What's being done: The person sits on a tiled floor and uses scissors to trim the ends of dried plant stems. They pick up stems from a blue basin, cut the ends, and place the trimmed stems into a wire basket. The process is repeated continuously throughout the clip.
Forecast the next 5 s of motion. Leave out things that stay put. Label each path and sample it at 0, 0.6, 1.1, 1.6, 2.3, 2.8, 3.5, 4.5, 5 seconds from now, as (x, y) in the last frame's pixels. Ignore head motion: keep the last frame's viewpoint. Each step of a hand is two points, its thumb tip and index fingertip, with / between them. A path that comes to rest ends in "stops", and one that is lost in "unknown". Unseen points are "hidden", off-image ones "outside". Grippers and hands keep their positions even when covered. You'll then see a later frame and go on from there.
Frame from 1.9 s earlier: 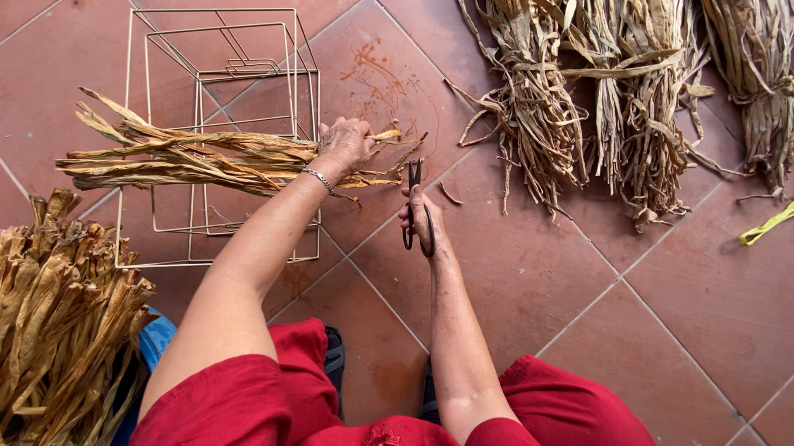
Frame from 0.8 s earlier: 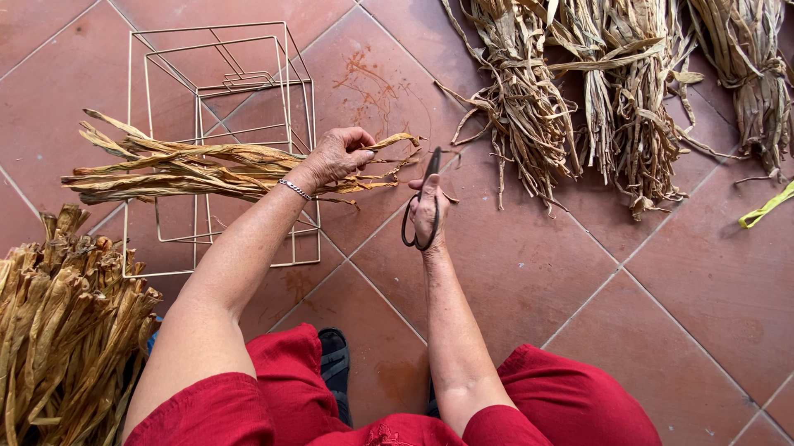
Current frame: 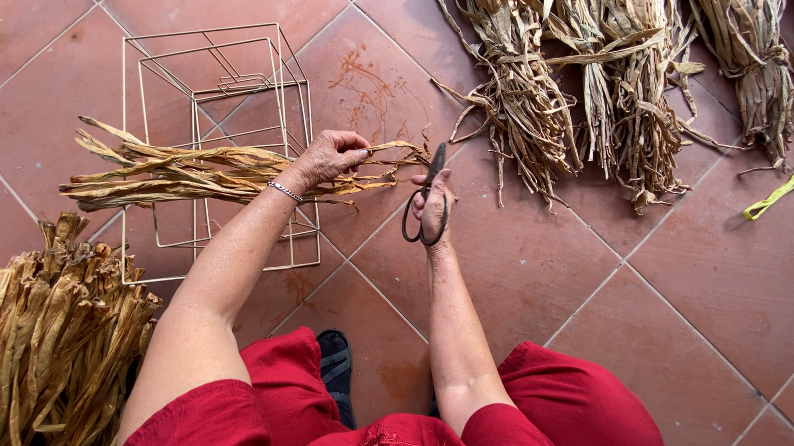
black metal scissors: (429, 195) (423, 205) (382, 238) (386, 225) (390, 225) (383, 225) (367, 213) (385, 203) (389, 202)
left hand: (368, 153)/(370, 154) (356, 180)/(354, 176) (343, 192)/(339, 190) (351, 192)/(351, 192) (332, 170)/(330, 168) (345, 159)/(339, 149) (350, 165)/(345, 154) stops
right hand: (448, 173)/(414, 182) (425, 185)/(410, 193) (380, 212)/(366, 237) (392, 202)/(368, 218) (382, 209)/(378, 226) (387, 205)/(364, 217) (362, 193)/(353, 207) (371, 185)/(379, 190) (374, 183)/(379, 182)

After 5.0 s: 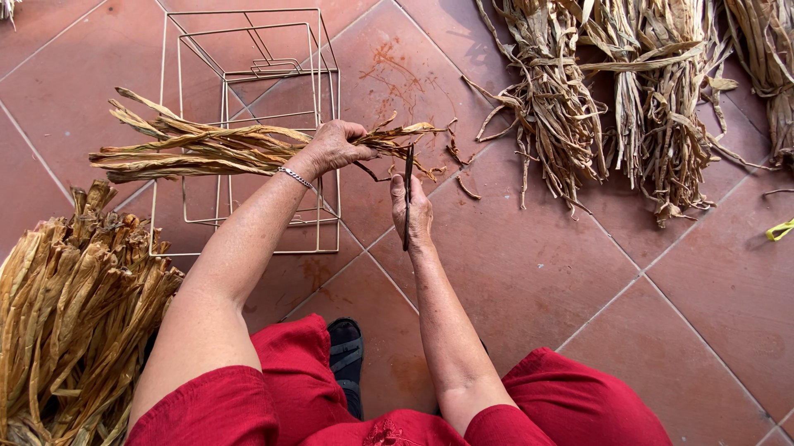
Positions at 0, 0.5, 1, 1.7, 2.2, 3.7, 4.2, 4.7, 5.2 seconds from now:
black metal scissors: (407, 197) (402, 198) (402, 198) (403, 197) (398, 200) (383, 198) (390, 196) (387, 199) (406, 215)
right hand: (394, 177)/(398, 176) (394, 178)/(395, 186) (392, 180)/(398, 173) (392, 179)/(397, 176) (382, 184)/(390, 176) (393, 170)/(367, 192) (396, 169)/(371, 190) (392, 173)/(373, 198) (424, 190)/(392, 203)

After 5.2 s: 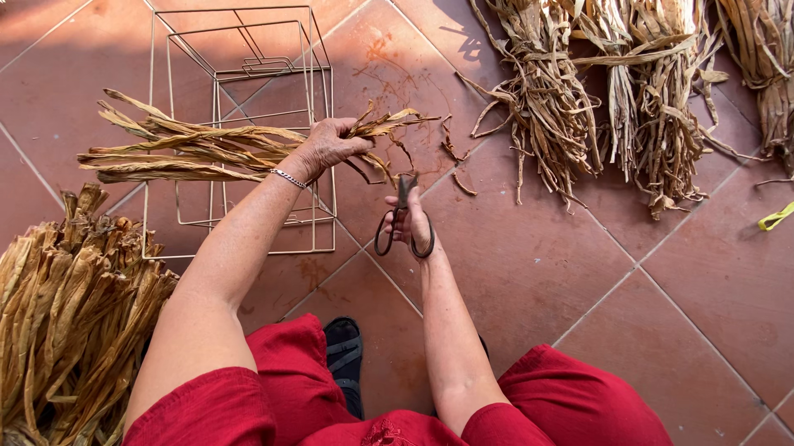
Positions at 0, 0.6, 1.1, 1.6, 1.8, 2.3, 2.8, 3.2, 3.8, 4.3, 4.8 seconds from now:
black metal scissors: (402, 213) (417, 199) (400, 225) (394, 212) (399, 211) (414, 210) (417, 204) (412, 203) (387, 232) (375, 218) (426, 214)
left hand: (370, 147)/(367, 143) (370, 142)/(372, 142) (370, 142)/(367, 138) (364, 145)/(363, 141) (365, 144)/(365, 140) (366, 149)/(362, 126) (360, 151)/(364, 131) (358, 153)/(360, 129) (357, 128)/(348, 97) (358, 130)/(350, 98) (375, 158)/(369, 111)
right hand: (419, 187)/(388, 201) (440, 173)/(402, 189) (409, 207)/(387, 209) (405, 187)/(377, 198) (412, 185)/(383, 201) (421, 186)/(399, 191) (425, 185)/(405, 199) (434, 180)/(398, 196) (390, 200)/(368, 221) (376, 188)/(359, 212) (441, 186)/(416, 197)

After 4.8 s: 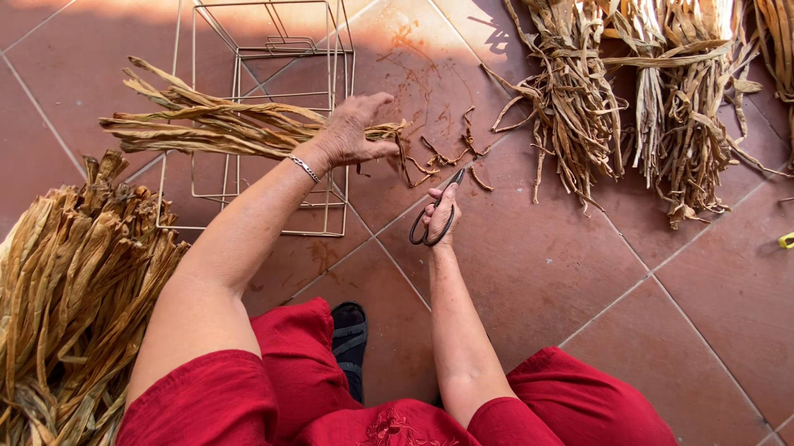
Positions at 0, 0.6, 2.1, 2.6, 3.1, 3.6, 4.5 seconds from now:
black metal scissors: (438, 208) (366, 201) (386, 164) (274, 208) (256, 234) (285, 275) (305, 269)
small bunch of dried stems: (254, 128) (259, 128) (259, 102) (248, 90) stops
left hand: (392, 148)/(390, 99) (276, 155)/(304, 87) (250, 138)/(242, 81) outside (139, 262)/(141, 257) (231, 241)/(170, 211) (220, 238)/(189, 220)
right hand: (456, 180)/(429, 190) (343, 199)/(356, 188) (364, 163)/(389, 127) (258, 207)/(268, 167) (249, 208)/(261, 193) (290, 264)/(290, 235) (309, 262)/(311, 239)

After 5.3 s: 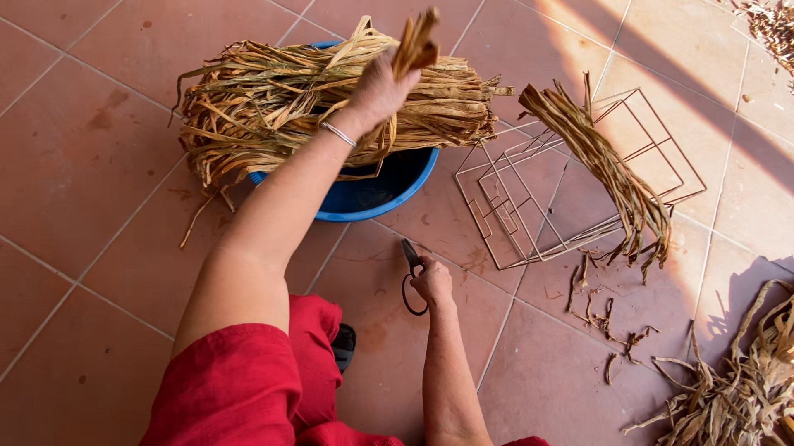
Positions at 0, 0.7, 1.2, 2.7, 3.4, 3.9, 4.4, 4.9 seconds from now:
handful of long dried stems: (387, 105) (358, 180) (354, 174) (520, 232) (642, 273) (469, 124) (404, 91) (455, 197)
left hand: (432, 61)/(421, 64) (434, 210)/(440, 192) (430, 206)/(435, 199) (322, 162)/(329, 139) (503, 263)/(553, 175) (483, 129)/(488, 131) outside/(341, 8) (414, 234)/(418, 262)
right hand: (413, 282)/(417, 258) (520, 198)/(523, 165) (451, 182)/(458, 156) (619, 266)/(603, 265) (634, 239)/(612, 235) (428, 224)/(474, 156) (447, 189)/(450, 168) (501, 205)/(511, 206)

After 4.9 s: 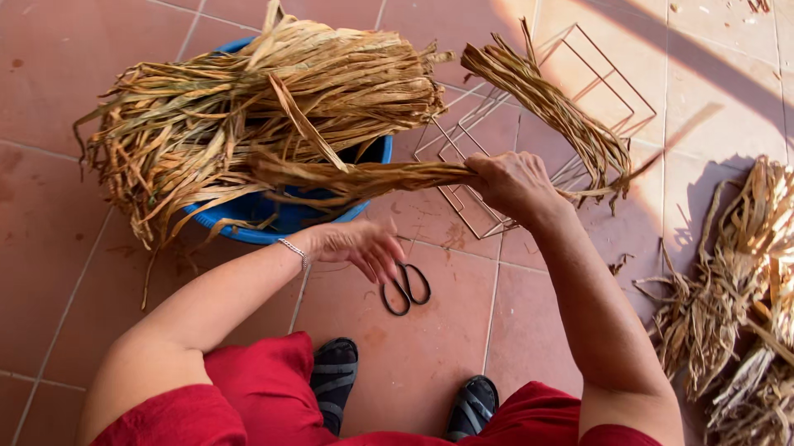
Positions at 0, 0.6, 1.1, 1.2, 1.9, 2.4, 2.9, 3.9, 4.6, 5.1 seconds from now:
black metal scissors: (399, 278) (399, 278) (397, 281) (396, 280) (445, 258) (459, 211) (440, 214) (433, 221) (488, 224) (438, 216)
handful of long dried stems: (416, 176) (386, 204) (366, 198) (360, 195) (361, 185) (345, 188) (335, 186) (332, 184) (331, 161) (333, 162)
left hand: (384, 225)/(395, 249) (460, 217)/(473, 209) (433, 193)/(446, 190) (431, 188)/(443, 194) (437, 167)/(443, 158) (419, 152)/(416, 144) (409, 165)/(411, 155) (406, 167)/(411, 160) (394, 158)/(390, 155) (395, 169)/(397, 155)
right hand: (464, 174)/(473, 172) (515, 213)/(528, 166) (393, 302)/(409, 284) (396, 305)/(409, 281) (442, 268)/(437, 254) (442, 198)/(454, 176) (413, 203)/(434, 175) (418, 206)/(420, 190) (518, 211)/(466, 186) (438, 198)/(413, 195)

